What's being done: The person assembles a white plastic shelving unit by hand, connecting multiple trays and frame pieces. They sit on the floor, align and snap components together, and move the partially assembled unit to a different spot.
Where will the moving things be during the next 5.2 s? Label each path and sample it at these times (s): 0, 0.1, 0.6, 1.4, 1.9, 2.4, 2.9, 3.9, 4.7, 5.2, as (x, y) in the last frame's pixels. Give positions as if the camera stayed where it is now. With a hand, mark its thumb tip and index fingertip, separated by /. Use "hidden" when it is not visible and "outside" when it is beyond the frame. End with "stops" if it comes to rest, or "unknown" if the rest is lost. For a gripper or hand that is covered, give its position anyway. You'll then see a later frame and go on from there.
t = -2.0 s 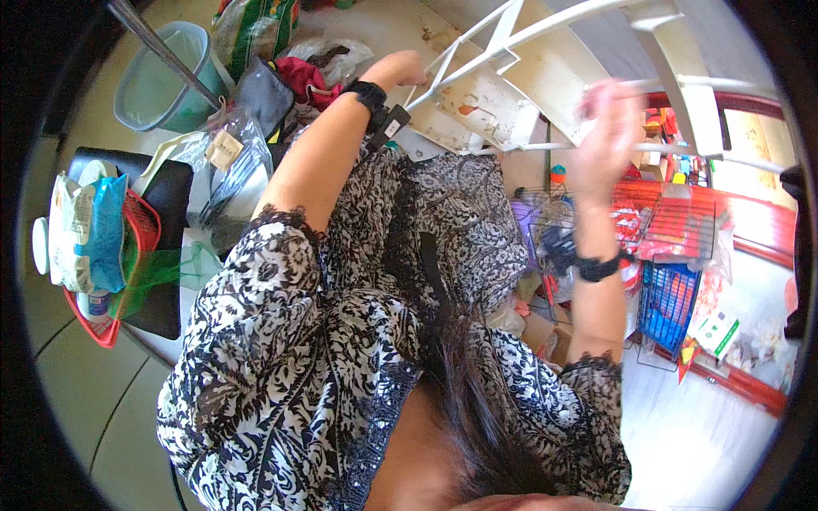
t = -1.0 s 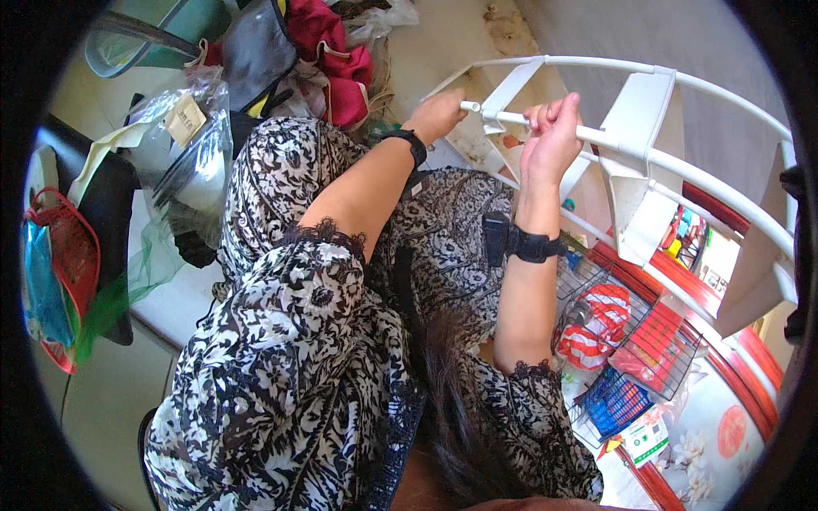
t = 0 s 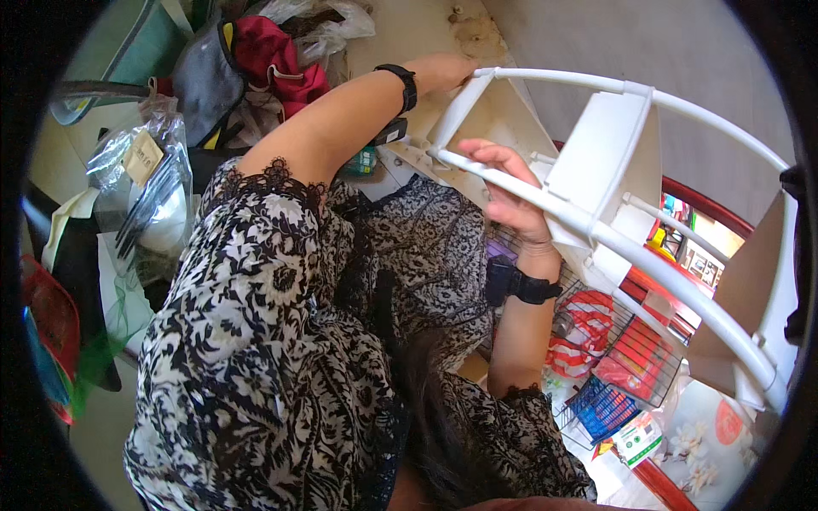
white two-tier shelf section: (729, 262) (722, 227) (671, 226) (707, 215) (731, 172) hidden hidden hidden hidden hidden
white plastic shelf tray: (607, 179) (595, 157) (480, 136) (585, 152) (569, 133) (520, 66) (560, 39) (703, 212) (622, 158) (623, 157)
stained white tray with poles: (492, 134) (469, 127) (462, 172) (478, 122) (445, 130) (463, 128) (524, 154) (650, 261) (576, 221) (571, 225)
left hand: (462, 80)/(467, 76) (450, 77)/(452, 73) (453, 71)/(451, 66) (473, 66)/(489, 49) (586, 50)/(555, 11) outside (668, 215)/(664, 194) (729, 213)/(700, 202) (718, 166)/(700, 152) (716, 173)/(700, 158)
right hand: (485, 174)/(476, 149) (493, 116)/(494, 96) (599, 44)/(568, 65) (561, 38)/(539, 52) (512, 55)/(524, 60) (506, 186)/(501, 185) (478, 142)/(485, 138) (540, 151)/(542, 141) (619, 158)/(595, 142) (617, 161)/(592, 144)

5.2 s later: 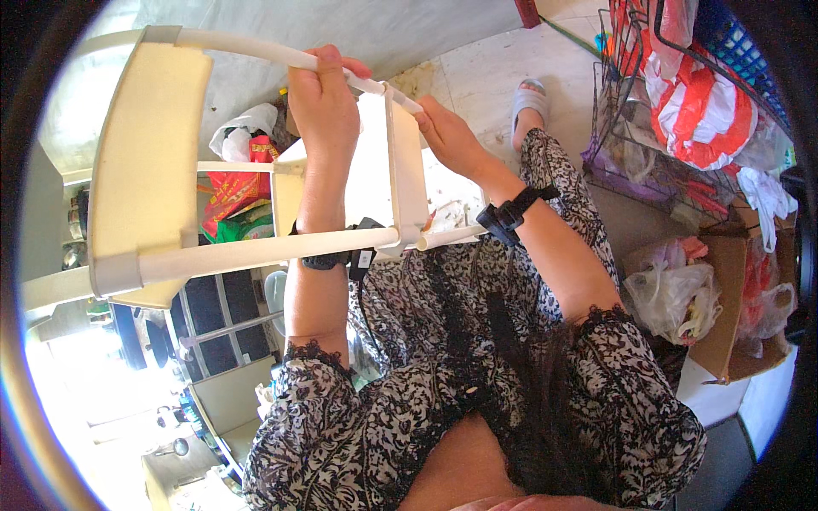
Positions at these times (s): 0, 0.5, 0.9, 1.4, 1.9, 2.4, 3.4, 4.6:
white two-tier shelf section: (147, 166) (148, 160) (152, 172) (104, 197) (171, 190) (335, 60) (258, 145) (258, 169)
white plastic shelf tray: (371, 172) (371, 172) (365, 188) (337, 191) (370, 195) (433, 153) (412, 221) (409, 223)
stained white tray with poles: (447, 204) (449, 202) (452, 206) (446, 204) (457, 221) (482, 220) (441, 276) (444, 275)
left hand: (327, 48)/(338, 63) (339, 56)/(349, 65) (376, 96)/(368, 75) (352, 111)/(350, 101) (381, 121)/(377, 106) (360, 271)/(351, 253) (450, 232)/(446, 226) (460, 232)/(461, 227)
right hand: (416, 115)/(422, 121) (415, 116)/(418, 120) (419, 125)/(424, 131) (434, 120)/(435, 122) (439, 119)/(437, 131) (483, 77)/(473, 92) (324, 232)/(366, 241) (334, 249)/(377, 248)

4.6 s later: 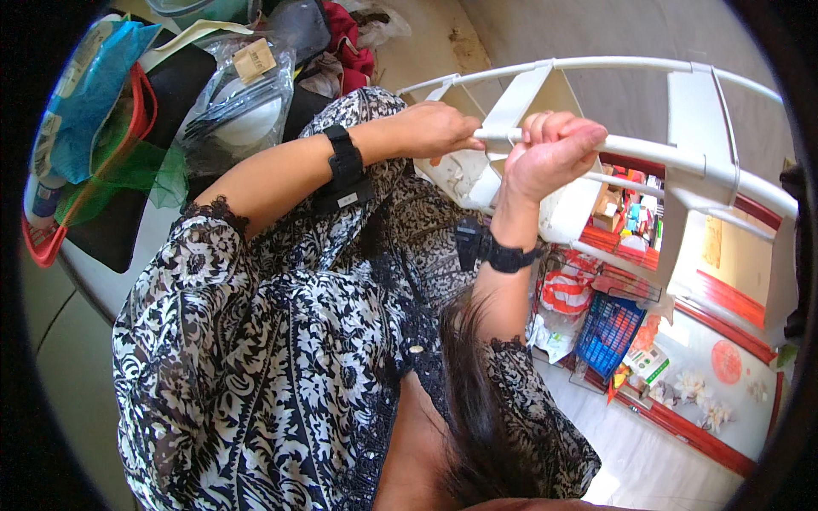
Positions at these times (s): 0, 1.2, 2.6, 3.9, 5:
white two-tier shelf section: (703, 179) (711, 177) (714, 183) (706, 145) (673, 121)
white plastic shelf tray: (543, 141) (550, 147) (520, 113) (512, 122) (529, 110)
stained white tray with poles: (458, 166) (451, 163) (454, 111) (450, 118) (461, 107)
left hand: (477, 153)/(464, 143) (474, 162)/(461, 142) (495, 75)/(491, 71) (490, 69)/(487, 68) (474, 42)/(484, 33)
right hand: (609, 133)/(564, 141) (535, 125)/(540, 146) (634, 45)/(607, 63) (519, 48)/(522, 46) (560, 99)/(577, 95)

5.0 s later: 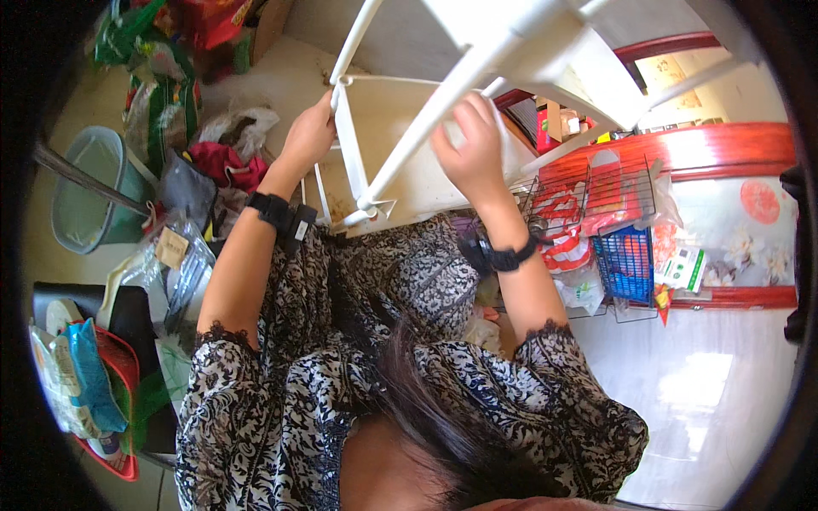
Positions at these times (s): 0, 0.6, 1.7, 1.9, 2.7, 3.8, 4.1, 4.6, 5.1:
white two-tier shelf section: (550, 51) (541, 32) outside outside (594, 39) (693, 161) (659, 63) (651, 46) hidden
white plastic shelf tray: (415, 147) (384, 131) (376, 118) (373, 127) (344, 100) (404, 141) (411, 121) (414, 119) (408, 149)
stained white tray with poles: (351, 211) (393, 212) (421, 228) stops
left hand: (335, 115)/(338, 99) (323, 216)/(317, 217) (528, 29)/(493, 40) (515, 33)/(483, 42) (521, 134)/(509, 124) (549, 153)/(522, 140) (539, 131)/(518, 126) (559, 121)/(535, 125) (634, 51)/(593, 66)
right hand: (429, 129)/(441, 110) (475, 148)/(484, 137) (449, 91)/(445, 71) (442, 92)/(435, 76) (448, 90)/(442, 76) (457, 200)/(468, 171) (449, 187)/(462, 168) (447, 183)/(460, 183) (445, 191)/(446, 190)

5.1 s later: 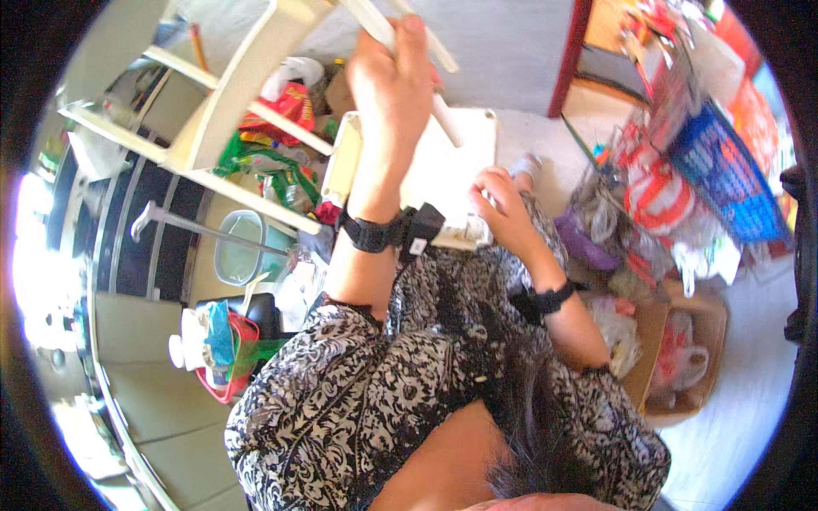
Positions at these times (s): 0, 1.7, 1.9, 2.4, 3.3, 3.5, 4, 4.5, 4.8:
white two-tier shelf section: (236, 77) outside outside (497, 74) (505, 75) stops
white plastic shelf tray: (422, 172) (460, 182) (458, 182) (441, 202) (439, 195) (425, 169) (401, 150) (448, 154) (462, 153)
stained white tray with poles: (458, 234) (458, 234) hidden hidden hidden hidden (416, 227) (456, 228) (446, 232)
left hand: (405, 19)/(423, 49) (393, 169)/(373, 159) (377, 190)/(358, 179) (342, 219)/(347, 212) (331, 208)/(325, 215) (329, 187)/(326, 196) (317, 177)/(323, 182) (384, 206)/(390, 195) (422, 214)/(408, 203)

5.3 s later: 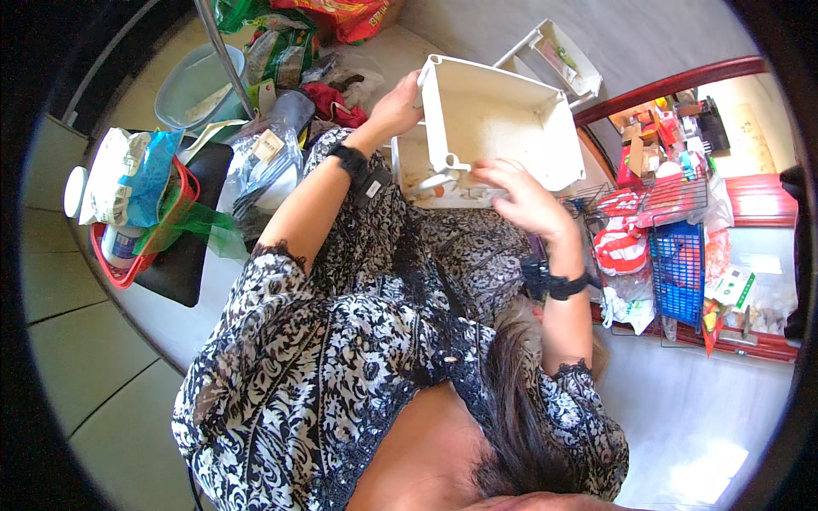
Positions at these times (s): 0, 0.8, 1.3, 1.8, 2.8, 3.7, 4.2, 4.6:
white plastic shelf tray: (501, 125) (534, 151) (530, 174) (504, 146) (507, 146) (535, 149) (556, 151) (574, 148)
stained white tray with poles: (435, 179) (449, 189) (449, 193) (441, 182) (427, 150) (448, 131) stops
left hand: (421, 104)/(415, 77) (466, 120)/(455, 117) (469, 127)/(458, 124) (449, 113)/(436, 114) (438, 74)/(430, 56) (542, 97)/(553, 78) (520, 117)/(534, 93) (540, 120)/(554, 93)
right hand: (497, 190)/(481, 168) (485, 116)/(494, 118) (485, 98)/(509, 102) (504, 56)/(511, 61) (565, 162)/(552, 149) (595, 206)/(587, 183) (610, 216)/(606, 188) (618, 224)/(616, 196)

